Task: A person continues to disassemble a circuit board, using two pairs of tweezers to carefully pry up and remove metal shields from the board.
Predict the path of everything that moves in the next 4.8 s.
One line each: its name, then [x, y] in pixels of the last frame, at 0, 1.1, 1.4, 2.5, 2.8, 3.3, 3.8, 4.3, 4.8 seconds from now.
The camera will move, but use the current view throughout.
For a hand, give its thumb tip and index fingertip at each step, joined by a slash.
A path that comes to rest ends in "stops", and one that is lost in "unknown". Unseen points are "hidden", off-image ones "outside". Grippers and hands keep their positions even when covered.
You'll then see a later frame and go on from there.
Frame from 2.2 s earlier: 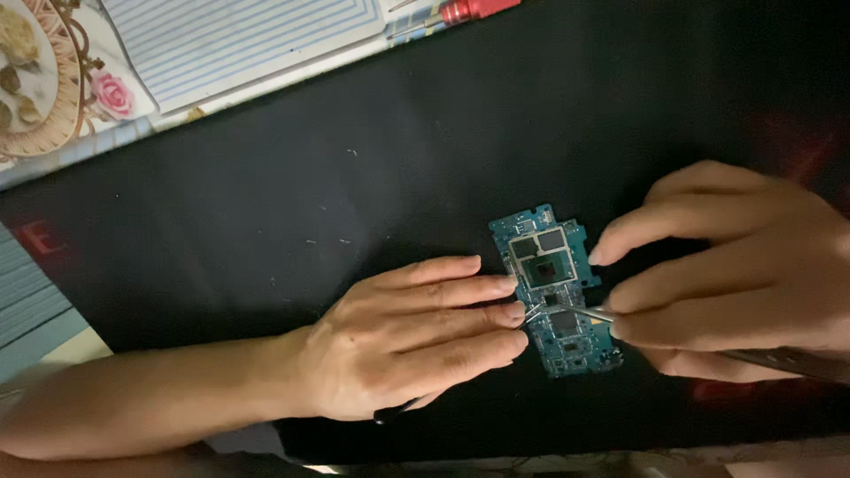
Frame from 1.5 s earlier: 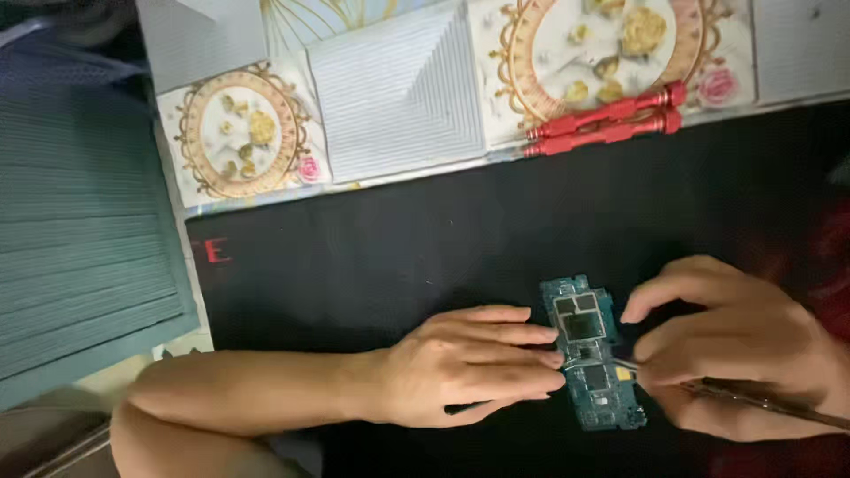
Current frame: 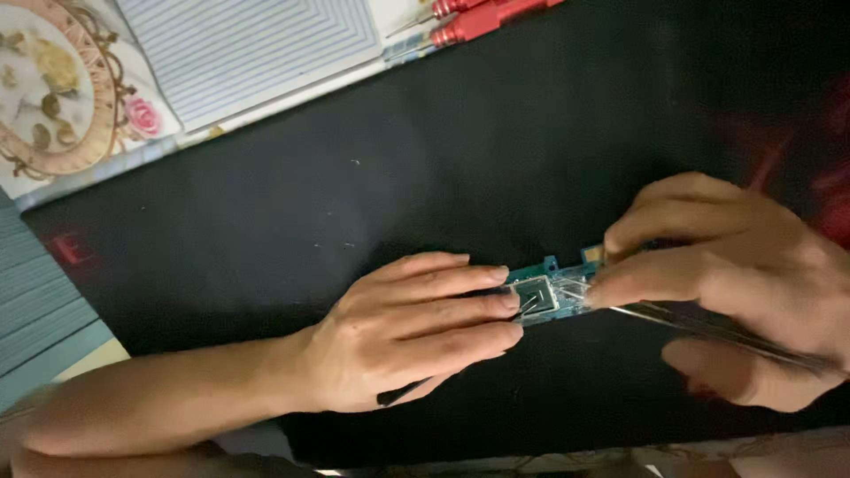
blue-green circuit board: [564, 289] [571, 278] [574, 278] [574, 277] [574, 276] [574, 315] stops
long silver tweezers: [704, 328] [725, 319] [728, 319] [731, 320] [731, 319] [760, 359] stops
black-handled tweezers: [456, 356] [469, 345] [472, 344] [467, 349] [466, 348] [461, 379] stops
left hand: [505, 342]/[514, 333] [518, 334]/[522, 329] [510, 337]/[525, 331] [520, 330]/[523, 325] [511, 334]/[523, 327] [494, 376]/[515, 365] [479, 377]/[509, 371] stops
right hand: [663, 346]/[595, 291] [624, 316]/[644, 318] [615, 306]/[648, 316] [625, 306]/[656, 317] [626, 310]/[654, 320] [635, 364]/[676, 347] [630, 367]/[666, 352] [642, 378]/[667, 361] [645, 378]/[667, 362]

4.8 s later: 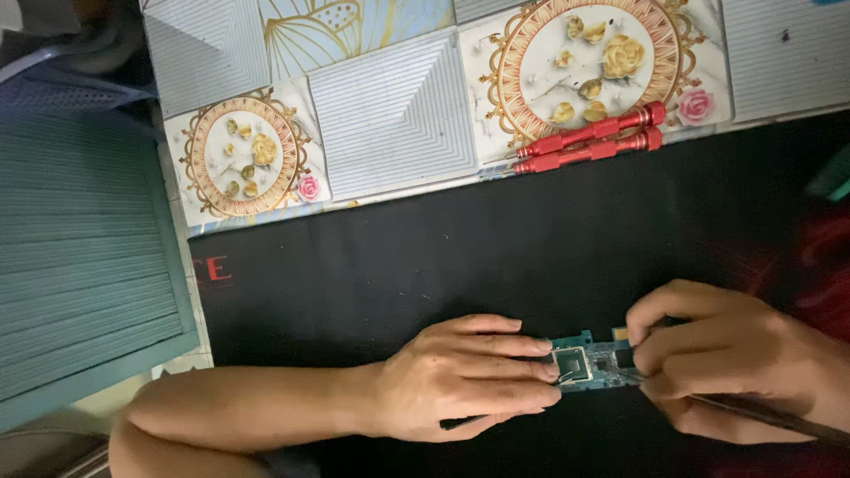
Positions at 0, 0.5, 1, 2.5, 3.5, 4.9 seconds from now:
blue-green circuit board: [599, 362] [598, 364] [598, 365] [606, 348] stops
long silver tweezers: [737, 409] [737, 410] [738, 410] [728, 386] [729, 378] [727, 376]
left hand: [525, 406]/[553, 399] [529, 407]/[553, 399] [524, 409]/[554, 400] [554, 387]/[562, 378] stops
right hand: [654, 411]/[673, 410] [657, 416]/[671, 411] [654, 412]/[677, 411] [646, 379]/[661, 381] [647, 373]/[670, 382] [649, 372]/[659, 376]

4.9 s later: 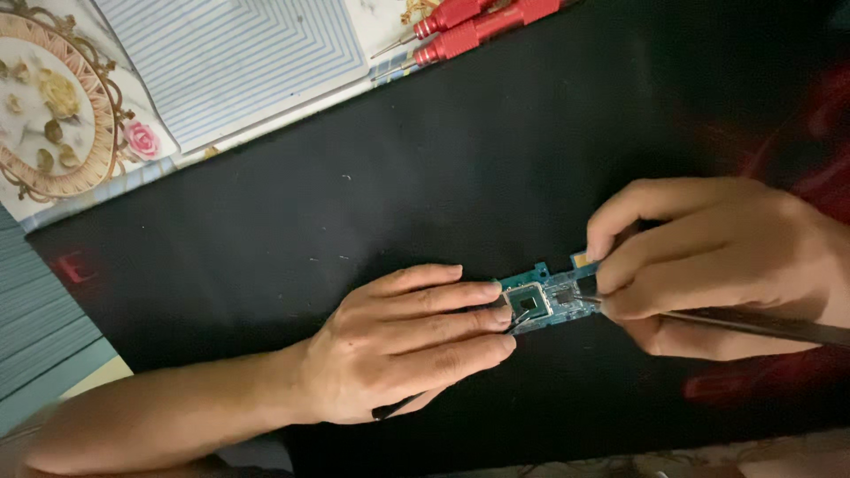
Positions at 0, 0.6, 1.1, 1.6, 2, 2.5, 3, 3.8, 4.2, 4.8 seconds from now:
blue-green circuit board: [559, 295] [560, 294] [559, 296] [561, 299] [552, 335] [554, 332] [541, 306] [524, 278] stops
long silver tweezers: [717, 320] [720, 319] [718, 318] [733, 324] [754, 371] [784, 438] [721, 334] [676, 326] [683, 323] [682, 322]
black-handled tweezers: [450, 366] [451, 366] [450, 367] [450, 370] [442, 395] [436, 413] [437, 392] [440, 363] stops
left hand: [501, 352]/[508, 344] [499, 350]/[508, 346] [498, 354]/[506, 347] [494, 361]/[508, 352] [470, 390]/[495, 381] [486, 403]/[493, 387] [488, 421]/[506, 408] [483, 339]/[494, 333] [488, 338]/[497, 327] [491, 337]/[498, 328]
right hand: [614, 328]/[627, 324] [610, 327]/[629, 325] [615, 336]/[627, 327] [617, 339]/[629, 332] [627, 397]/[651, 382] outside/[678, 464] [608, 366]/[616, 353] [574, 327]/[586, 322] [570, 313]/[589, 315] [574, 322]/[586, 319]

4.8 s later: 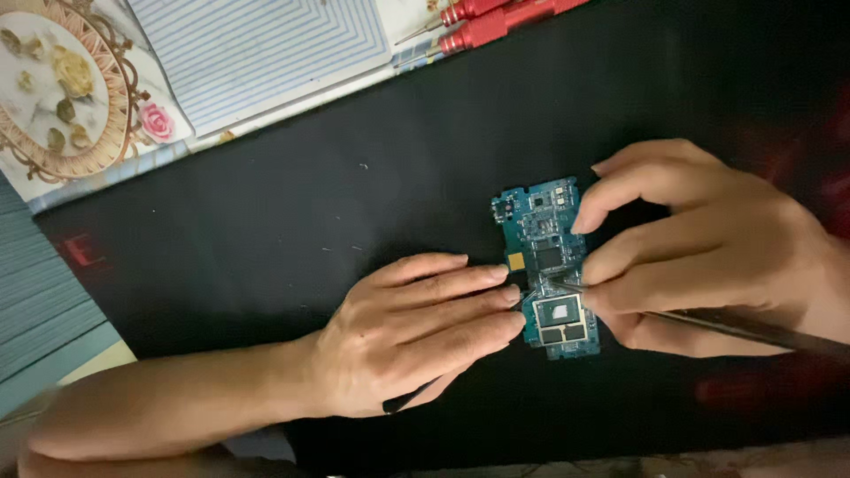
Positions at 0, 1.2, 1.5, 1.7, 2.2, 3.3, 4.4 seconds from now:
blue-green circuit board: [547, 268] [547, 269] [547, 267] [550, 281] [544, 299] [544, 312] [564, 260]
long silver tweezers: [704, 320] [698, 321] [697, 318] [730, 340] [736, 354] [737, 366] [716, 308]
black-handled tweezers: [460, 353] [457, 353] [458, 351] [456, 368] [450, 380] [447, 392] [473, 355]
left hand: [506, 331]/[516, 322] [504, 336]/[514, 322] [508, 334]/[516, 320] [494, 358]/[517, 339] [482, 372]/[510, 354] [483, 387]/[510, 368] [519, 336]/[533, 323]
right hand: [594, 317]/[604, 316] [592, 311]/[600, 312] [593, 312]/[610, 314] [606, 332]/[611, 327] [597, 348]/[609, 342] [599, 366]/[621, 354] [609, 281]/[642, 313]

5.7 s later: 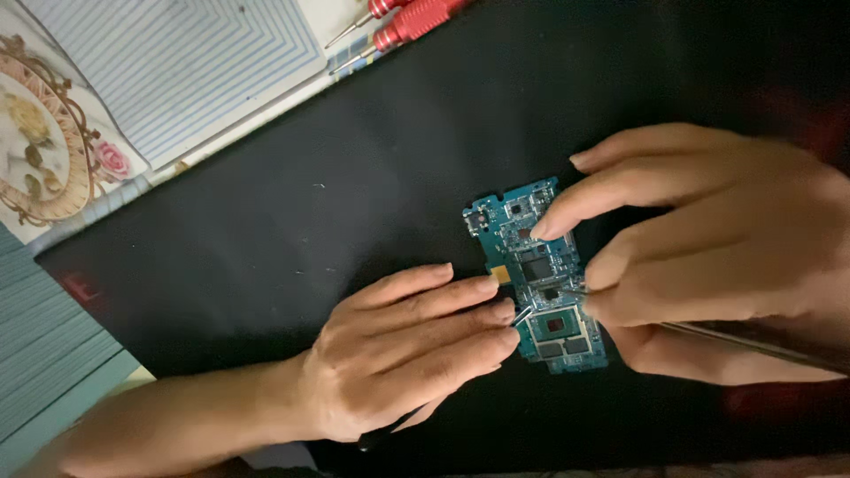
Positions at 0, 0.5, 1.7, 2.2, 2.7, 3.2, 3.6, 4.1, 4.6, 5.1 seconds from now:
blue-green circuit board: [538, 278] [526, 330] [522, 343] [520, 342] [521, 350] [480, 288] [556, 308] [528, 351] [540, 374] [541, 366]
long silver tweezers: [711, 332] [758, 391] [766, 418] [759, 413] [788, 440] [637, 469] outside [688, 307] [776, 299] [785, 354]
black-handled tweezers: [445, 381] [426, 421] [423, 428] [422, 427] [422, 428] [417, 434] [412, 439] [407, 445] [410, 415] [425, 415]
left hand: [492, 352]/[509, 341] [466, 406]/[490, 392] [466, 412]/[487, 401] [461, 416]/[489, 402] [465, 416]/[489, 401] [448, 353]/[460, 329] [494, 388]/[525, 370] [461, 412]/[487, 406] [470, 387]/[494, 370] [486, 389]/[506, 380]
right hand: [580, 302]/[611, 330] [586, 385]/[615, 387] [584, 409]/[637, 397] [586, 413]/[606, 387] [603, 441]/[629, 411] outside outside [559, 326]/[520, 257] [670, 338]/[552, 245] [602, 373]/[666, 379]

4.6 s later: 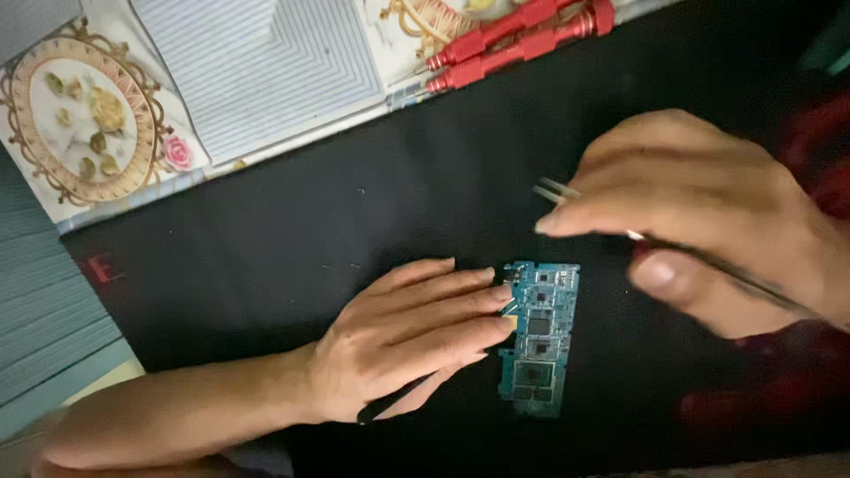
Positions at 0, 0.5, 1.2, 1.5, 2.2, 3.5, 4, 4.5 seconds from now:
blue-green circuit board: [539, 337] [541, 331] [540, 332] [542, 351] [525, 370] [520, 368] stops
long silver tweezers: [684, 252] [698, 309] [692, 309] [725, 319] [619, 342] [596, 351] [660, 313] [645, 296]
black-handled tweezers: [437, 369] [448, 371] [449, 370] [446, 384] [431, 401] [436, 405] [441, 400] [423, 417]
left hand: [484, 352]/[506, 332] [496, 355]/[513, 343] [496, 354]/[514, 341] [477, 376]/[510, 358] [464, 390]/[499, 372] [475, 403]/[506, 378] [481, 397]/[510, 376] [483, 423]/[501, 403]
right hand: [629, 274]/[556, 232] [585, 331]/[628, 333] [586, 317]/[637, 334] [596, 338]/[649, 339] [570, 359]/[536, 338] [553, 368]/[518, 337] [582, 326]/[573, 303] [570, 282]/[562, 280]

